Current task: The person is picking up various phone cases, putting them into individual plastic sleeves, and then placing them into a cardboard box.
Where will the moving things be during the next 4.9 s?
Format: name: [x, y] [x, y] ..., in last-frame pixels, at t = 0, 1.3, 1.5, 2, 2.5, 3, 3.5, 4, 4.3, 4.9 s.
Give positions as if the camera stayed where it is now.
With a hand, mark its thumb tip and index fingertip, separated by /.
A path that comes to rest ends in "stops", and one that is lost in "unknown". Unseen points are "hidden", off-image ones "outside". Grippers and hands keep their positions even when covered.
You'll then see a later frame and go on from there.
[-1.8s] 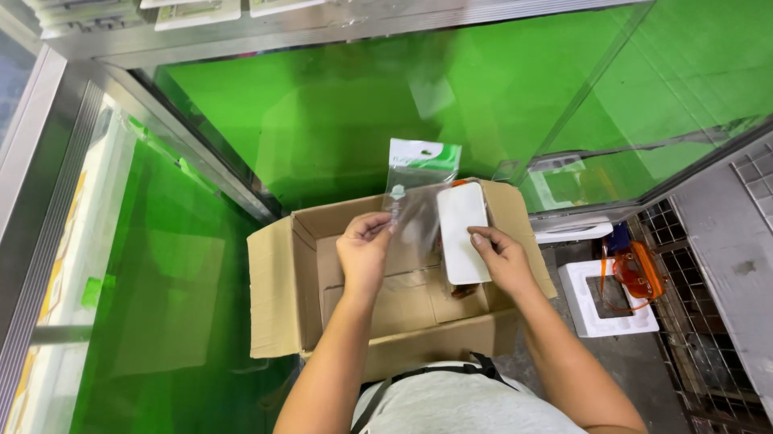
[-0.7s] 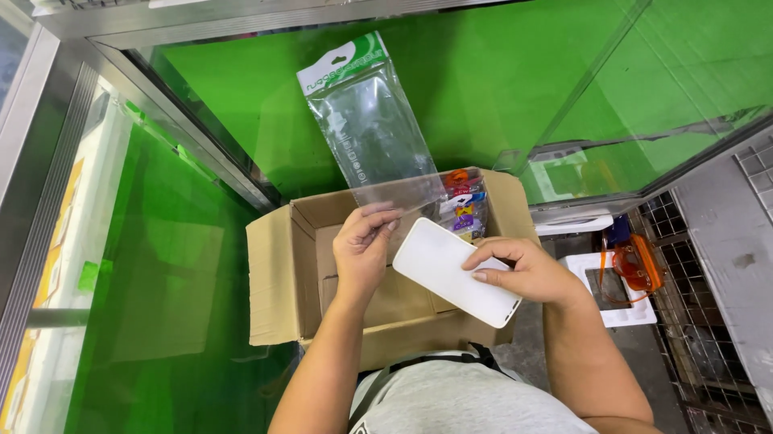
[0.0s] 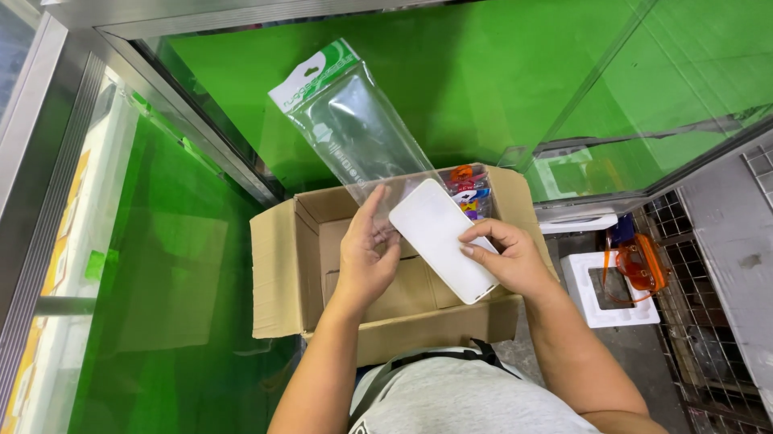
white phone case with printed back: [444, 241] [432, 187] [426, 192] [426, 186] [426, 179] [457, 204] [454, 225] [476, 251] [470, 250] [493, 274]
clear sleeve with green-white header: [350, 133] [425, 186] [426, 197] [424, 179] [427, 168] [461, 191] [455, 218] [476, 247] [471, 245] [503, 256]
left hand: [394, 237]/[380, 187] [435, 283]/[441, 208] [428, 296]/[434, 214] [411, 239]/[415, 233] [418, 240]/[396, 229] [422, 250]/[413, 224] [433, 272]/[431, 261] [455, 282]/[443, 267] [464, 278]/[457, 256] [450, 190]/[450, 172]
right hand: [467, 253]/[465, 241] [456, 258]/[465, 217] [461, 278]/[456, 220] [460, 240]/[453, 227] [439, 245]/[447, 220] [464, 242]/[456, 220] [469, 236]/[478, 200] [493, 250]/[483, 239] [481, 248]/[474, 242] [472, 181]/[478, 148]

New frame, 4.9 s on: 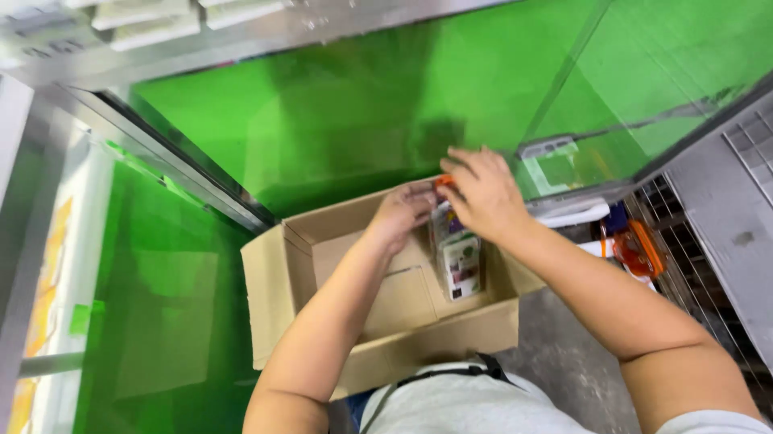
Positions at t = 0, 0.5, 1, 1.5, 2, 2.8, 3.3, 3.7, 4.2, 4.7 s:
pink phone case: hidden outside outside [434, 211] [434, 222] [365, 251] [371, 240] [388, 239] [406, 238] [469, 219]
clear sleeve with green-white header: hidden outside outside [395, 187] [375, 267] [400, 308] [400, 308] [400, 308] [400, 308] [395, 275]
white insert with QR label: hidden hidden hidden [405, 192] [403, 201] [422, 226] [422, 217] [389, 238] [406, 239] [469, 219]
left hand: [430, 203]/[428, 185] [315, 7]/outside [388, 42]/outside [388, 227]/[396, 220] [365, 269]/[351, 269] [367, 237]/[387, 221] [358, 245]/[362, 237] [378, 249]/[382, 238] [393, 247]/[396, 234] [395, 268]/[376, 275]
right hand: [446, 193]/[446, 162] outside [443, 110]/[442, 85] [446, 222]/[452, 200] [448, 230]/[451, 213] [452, 228]/[442, 218] [455, 225]/[456, 208] [421, 245]/[422, 231] [427, 250]/[426, 232] [481, 231]/[483, 221]

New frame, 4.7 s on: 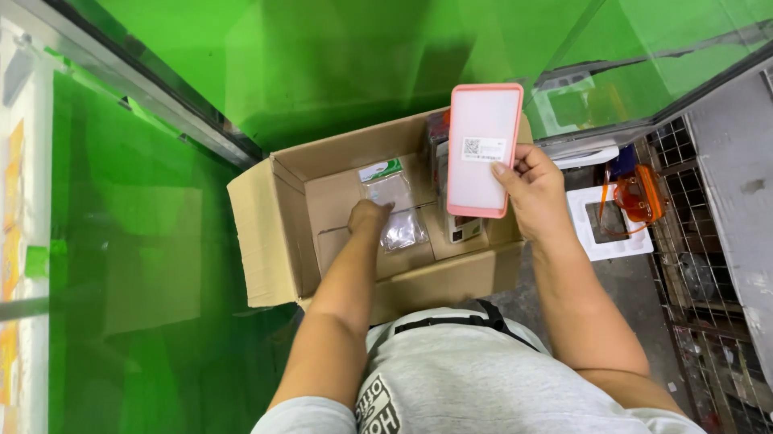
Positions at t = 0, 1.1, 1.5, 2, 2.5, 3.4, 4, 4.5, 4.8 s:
pink phone case: [483, 151] [449, 180] [468, 141] [461, 218] [457, 206] [424, 180] [428, 145] [410, 156] [401, 147]
clear sleeve with green-white header: [393, 207] [419, 105] [380, 72] [335, 79] [356, 65] [366, 114] [425, 147] [408, 150] [396, 139]
white insert with QR label: [483, 151] [448, 177] [468, 139] [458, 217] [456, 204] [421, 178] [426, 141] [410, 152] [401, 145]
left hand: [393, 201]/[371, 207] [400, 167]/[383, 162] [430, 206]/[412, 146] [388, 183]/[389, 165] [381, 191]/[385, 162] [404, 211]/[349, 125] [431, 248]/[431, 165] [415, 210]/[423, 195] [411, 216]/[413, 204]
right hand: [496, 165]/[499, 153] [471, 182]/[459, 177] [480, 155]/[481, 147] [486, 217]/[478, 209] [479, 210]/[473, 202] [467, 246]/[460, 153] [461, 216]/[464, 173] [452, 206]/[440, 193] [453, 208]/[446, 196]

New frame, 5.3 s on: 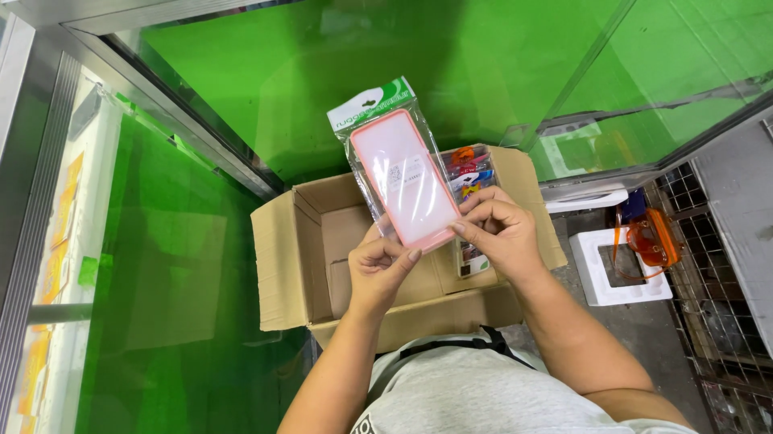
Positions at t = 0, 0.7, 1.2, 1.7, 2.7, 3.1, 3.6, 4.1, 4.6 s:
pink phone case: [406, 181] [402, 194] [407, 199] [404, 181] [460, 221] [478, 248] [472, 245] [473, 240] [468, 253]
clear sleeve with green-white header: [397, 166] [394, 185] [402, 190] [390, 159] [466, 208] [478, 237] [474, 233] [473, 233] [473, 246]
white insert with QR label: [405, 178] [401, 192] [406, 196] [410, 178] hidden hidden hidden hidden hidden
left hand: [415, 250]/[412, 254] [407, 249]/[391, 271] [414, 245]/[384, 218] [430, 244]/[371, 212] [435, 253]/[431, 242] [464, 258]/[457, 246] [466, 257]/[470, 239] [453, 242]/[441, 218] outside
right hand: [458, 228]/[462, 223] [459, 231]/[468, 234] [446, 233]/[461, 234] [430, 232]/[447, 212] [488, 202]/[502, 154] [496, 238]/[489, 223] [487, 233]/[486, 221] [469, 270]/[463, 267] outside

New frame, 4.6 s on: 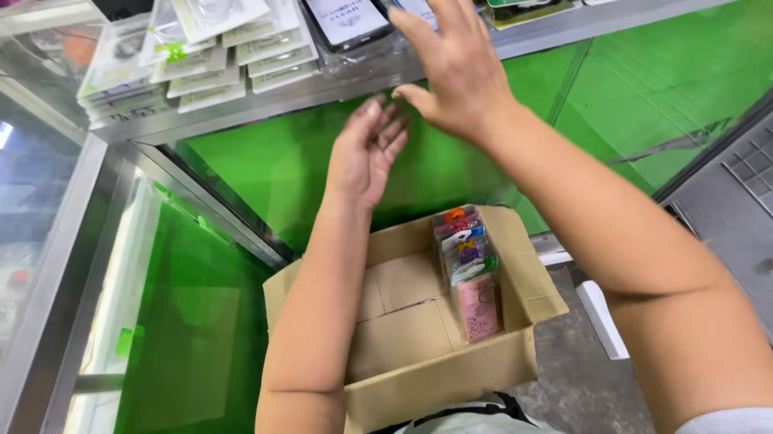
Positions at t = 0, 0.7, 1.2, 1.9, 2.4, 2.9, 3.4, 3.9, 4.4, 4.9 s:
black-rimmed phone case: [347, 17] [367, 33] [391, 112] [419, 271] [433, 274] [406, 275] [361, 290] [401, 278] [412, 283] [434, 264]
clear sleeve with white header: [359, 54] [360, 78] [374, 103] [401, 260] [392, 327] [373, 324] stops
plain white insert: hidden hidden hidden hidden hidden hidden [444, 249] [409, 272] [415, 283] [437, 264]
left hand: [373, 112]/[384, 100] [327, 54]/[361, 45] [399, 141]/[384, 104] [396, 277]/[409, 266] [381, 318]/[385, 320] [398, 282]/[401, 265] [372, 288]/[382, 268] [390, 291]/[383, 271] [405, 299]/[396, 276] [392, 277]/[393, 271]
right hand: [405, 92]/[400, 22] [411, 77]/[411, 54] [444, 183]/[439, 167] [443, 281]/[446, 261] [453, 283]/[454, 270] [433, 292]/[428, 267] [467, 265]/[465, 249] [440, 288]/[444, 275] [436, 289]/[444, 270] [448, 282]/[453, 271]

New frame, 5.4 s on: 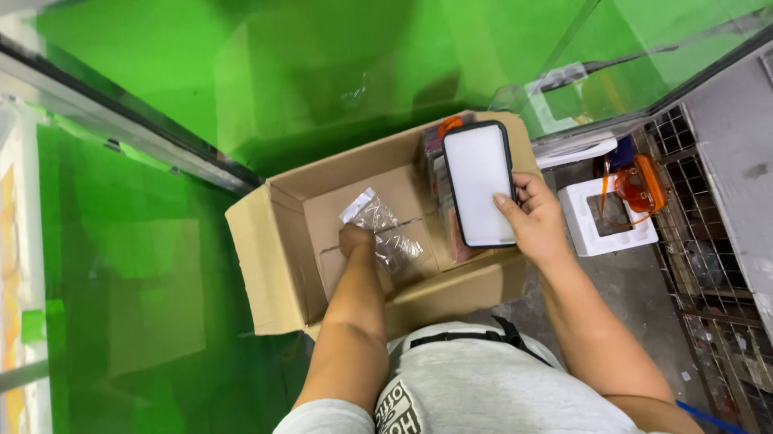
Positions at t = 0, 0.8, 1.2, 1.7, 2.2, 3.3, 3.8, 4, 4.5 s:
black-rimmed phone case: [482, 184] [429, 190] [476, 136] [458, 241] [456, 238] [431, 229] [430, 232] [435, 231] [436, 222]
plain white insert: [481, 186] [428, 190] [476, 136] [456, 241] [454, 238] [431, 229] [430, 232] [435, 231] [436, 222]
left hand: [371, 231]/[357, 231] [388, 185]/[355, 160] [409, 229]/[388, 168] [378, 197]/[378, 177] [384, 214]/[388, 194] [389, 241]/[355, 160] [383, 244]/[340, 155] [387, 251]/[352, 159] [407, 249]/[367, 165]
right hand: [496, 197]/[501, 179] [442, 199]/[439, 183] [480, 164]/[483, 147] [481, 247]/[472, 237] [474, 244]/[466, 234] [450, 230]/[458, 178] [449, 232]/[455, 175] [452, 233]/[458, 175] [452, 223]/[466, 177]

